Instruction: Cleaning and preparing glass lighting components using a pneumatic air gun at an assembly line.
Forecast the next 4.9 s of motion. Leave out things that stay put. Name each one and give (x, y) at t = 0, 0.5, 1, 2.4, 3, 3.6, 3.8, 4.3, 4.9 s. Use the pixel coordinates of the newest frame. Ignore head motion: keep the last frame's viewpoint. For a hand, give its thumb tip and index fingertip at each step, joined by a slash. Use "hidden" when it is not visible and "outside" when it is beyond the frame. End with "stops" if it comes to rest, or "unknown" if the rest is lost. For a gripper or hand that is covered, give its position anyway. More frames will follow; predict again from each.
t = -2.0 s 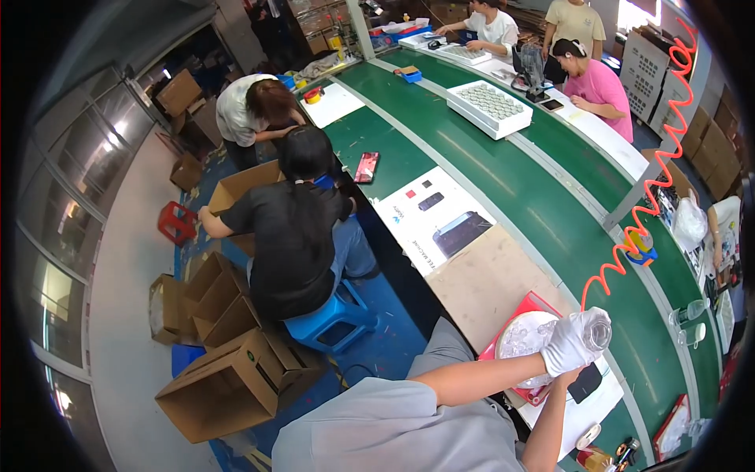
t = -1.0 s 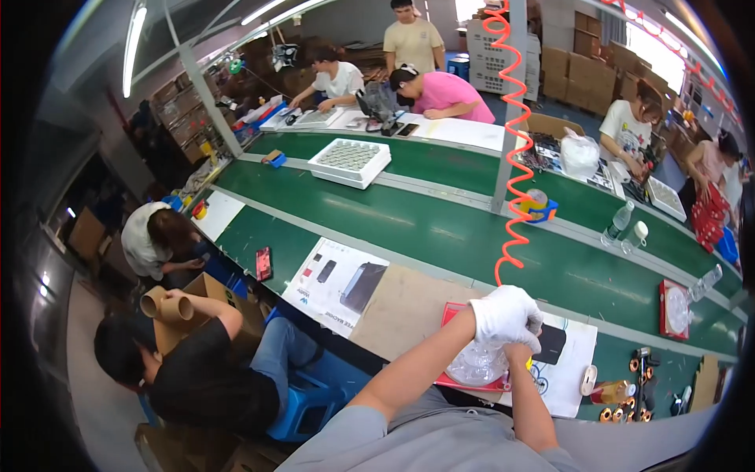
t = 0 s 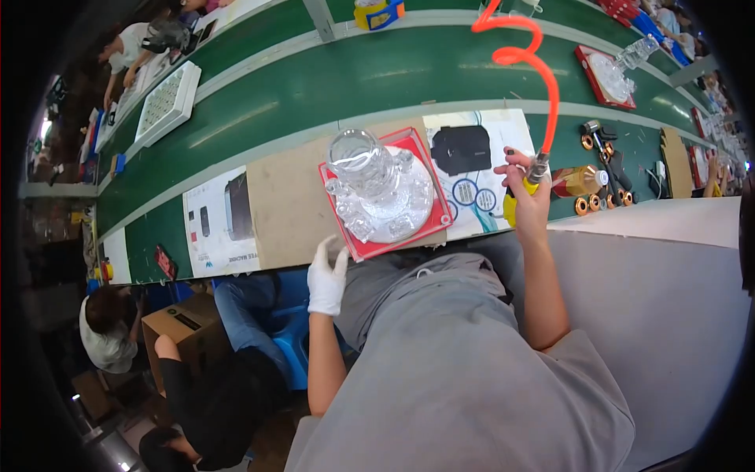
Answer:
yellow air gun with orange coiled hose: (518, 198) (478, 250) (373, 317) (321, 312) (316, 316) (310, 319) (307, 315) stops
left hand: (342, 248)/(334, 239) (404, 285)/(398, 261) (308, 323)/(342, 326) (270, 290)/(299, 285) (269, 288)/(298, 285) (258, 296)/(290, 286) (252, 294)/(286, 284) (250, 284)/(283, 275) (251, 282)/(284, 272)
right hand: (512, 168)/(508, 158) (453, 262)/(456, 259) (449, 197)/(447, 186) (432, 161)/(439, 162) (432, 164)/(441, 162) (438, 169)/(448, 172) (436, 155)/(444, 163) (432, 166)/(437, 165) (439, 164)/(442, 163)

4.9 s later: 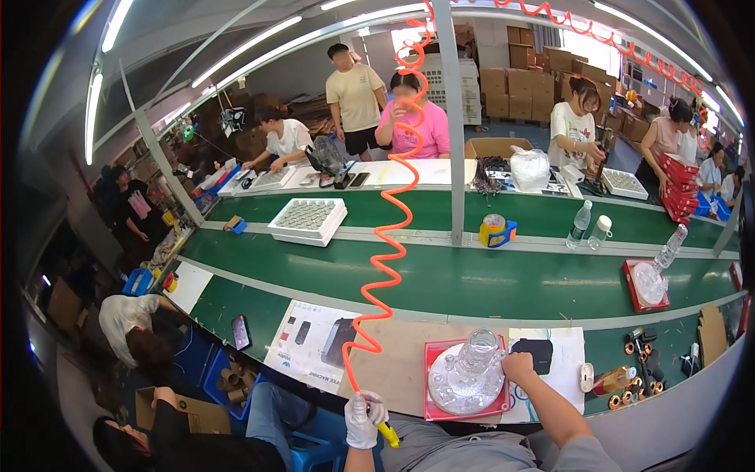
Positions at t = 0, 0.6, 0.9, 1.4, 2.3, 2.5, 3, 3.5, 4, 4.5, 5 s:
yellow air gun with orange coiled hose: (385, 432) (386, 436) (390, 428) (395, 433) (396, 427) (391, 430) (400, 437) (482, 433) (545, 391) (537, 405) (525, 410)
left hand: (354, 395)/(380, 401) (351, 400)/(374, 407) (346, 397)/(371, 404) (349, 401)/(372, 409) (351, 392)/(371, 401) (357, 398)/(372, 406) (394, 403)/(403, 408) (485, 424)/(489, 421) (450, 399)/(431, 373) (435, 408)/(426, 387) (429, 405)/(420, 384)
right hand: (508, 366)/(510, 366) (505, 371)/(508, 372) (509, 362)/(512, 365) (515, 367)/(513, 368) outside outside (517, 427)/(523, 415) (445, 456)/(444, 417) (553, 365)/(555, 346) (540, 383)/(543, 371) (528, 387)/(531, 383)

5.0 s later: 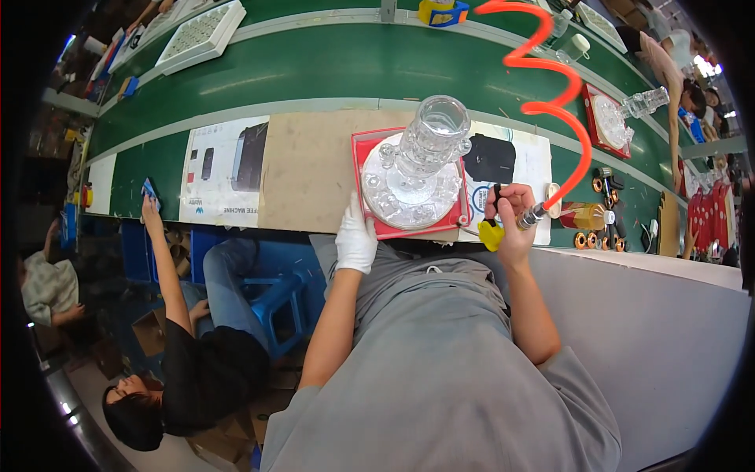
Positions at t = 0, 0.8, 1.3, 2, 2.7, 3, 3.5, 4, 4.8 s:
yellow air gun with orange coiled hose: (497, 232) (481, 239) (494, 239) (508, 201) (444, 126) (476, 136) (497, 227) (502, 253) (510, 265)
glass lamp assembly on red square base: (414, 176) (414, 181) (415, 175) (411, 174) (416, 192) (415, 192) (408, 196) (401, 188) (417, 194)
left hand: (370, 219)/(354, 191) (371, 221)/(356, 197) (402, 207)/(385, 177) (394, 201)/(387, 182) (392, 214)/(389, 200) (386, 219)/(376, 192) (360, 225)/(350, 218) (352, 225)/(344, 210) (383, 226)/(367, 201)
right hand: (500, 201)/(503, 195) (482, 210)/(485, 202) (500, 215)/(502, 207) (516, 170)/(518, 169) (434, 90)/(436, 92) (470, 101)/(469, 101) (502, 192)/(502, 191) (506, 223)/(504, 221) (511, 235)/(509, 236)

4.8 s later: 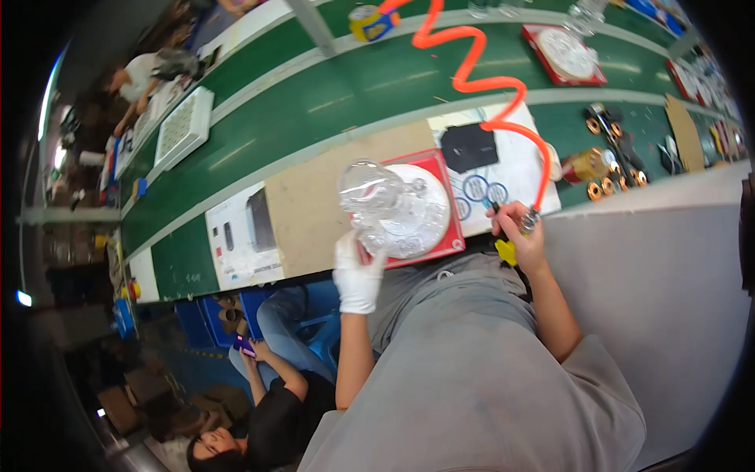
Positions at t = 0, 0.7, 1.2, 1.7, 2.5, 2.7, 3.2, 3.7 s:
yellow air gun with orange coiled hose: (510, 248) (441, 299) (371, 307) (355, 310) (352, 320) (351, 323) (349, 328) (350, 307)
glass lamp assembly on red square base: (401, 209) (394, 208) (394, 208) (394, 208) (395, 213) (369, 200) (254, 219) (254, 219)
left hand: (381, 247)/(359, 230) (406, 314)/(423, 310) (328, 305)/(348, 305) (315, 305)/(335, 305) (349, 305)/(368, 303) (352, 306)/(370, 303) (326, 305)/(344, 304) (315, 282)/(325, 285)
right hand: (501, 218)/(501, 219) (440, 301)/(434, 278) (462, 243)/(471, 248) (481, 241)/(485, 248) (462, 220)/(464, 197) (433, 218)/(434, 199) (351, 241)/(345, 231) (465, 229)/(468, 236)

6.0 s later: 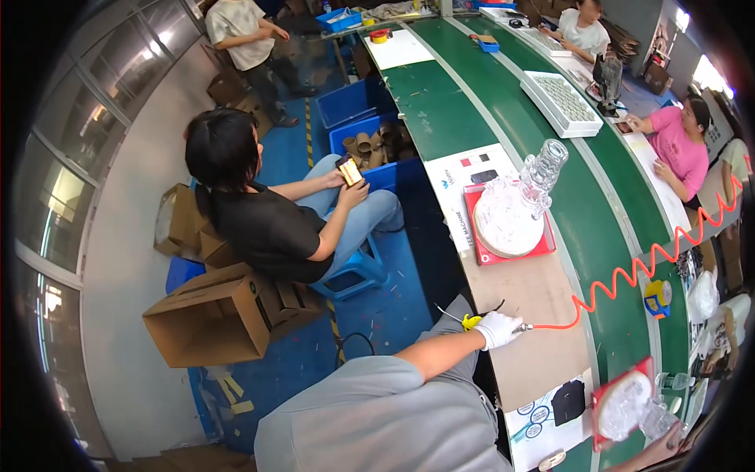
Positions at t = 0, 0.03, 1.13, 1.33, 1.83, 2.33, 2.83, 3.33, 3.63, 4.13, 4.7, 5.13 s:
yellow air gun with orange coiled hose: (475, 322) (475, 322) (443, 319) (442, 320) (443, 321) (442, 319) (441, 322) (465, 315) (464, 314) (463, 311) (461, 310) (470, 317)
glass lamp assembly on red square base: (625, 405) (622, 400) (542, 355) (542, 355) (545, 353) (544, 351) (543, 353) (537, 352) (534, 351) (534, 349) (530, 350) (532, 359)
left hand: (517, 331)/(512, 326) (518, 332)/(512, 326) (479, 324)/(474, 319) (481, 325)/(475, 320) (483, 323)/(477, 319) (482, 321)/(475, 317) (481, 326)/(475, 321) (475, 320)/(467, 315) (475, 319)/(467, 317) (473, 317)/(467, 313) (470, 316)/(464, 310) (481, 321)/(478, 314)
right hand: (676, 420)/(673, 432) (676, 420)/(673, 432) (538, 404)/(524, 409) (545, 404)/(531, 411) (543, 400)/(539, 407) (540, 400)/(544, 404) (541, 404)/(544, 406) (538, 409)/(532, 408) (514, 430)/(511, 430) (528, 401)/(529, 409) (549, 387)/(541, 393) (556, 382)/(551, 389)

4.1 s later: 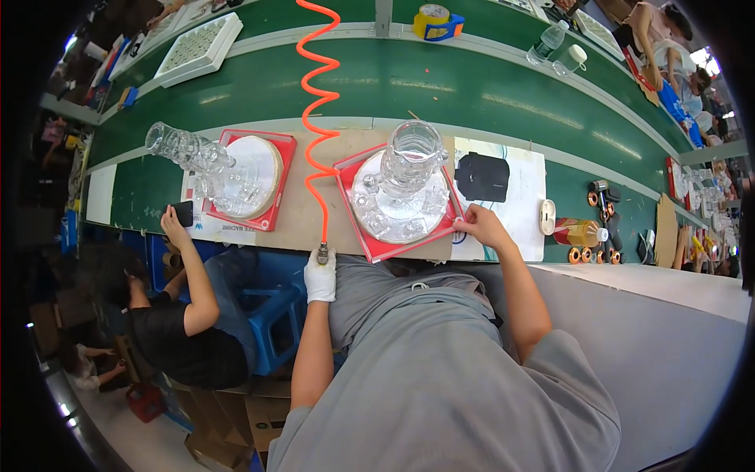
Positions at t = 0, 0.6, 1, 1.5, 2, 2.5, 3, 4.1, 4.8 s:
yellow air gun with orange coiled hose: (322, 256) (322, 256) (332, 251) (328, 276) (322, 256) stops
glass lamp assembly on red square base: (401, 195) (399, 199) (416, 195) (415, 189) (398, 200) stops
right hand: (457, 224)/(469, 223) (454, 195)/(458, 204) (457, 180)/(464, 187) (458, 178)/(464, 178) (455, 187)/(456, 189) (466, 225)/(463, 231) (458, 218)/(458, 207) (459, 205)/(457, 205) (447, 207)/(442, 201)

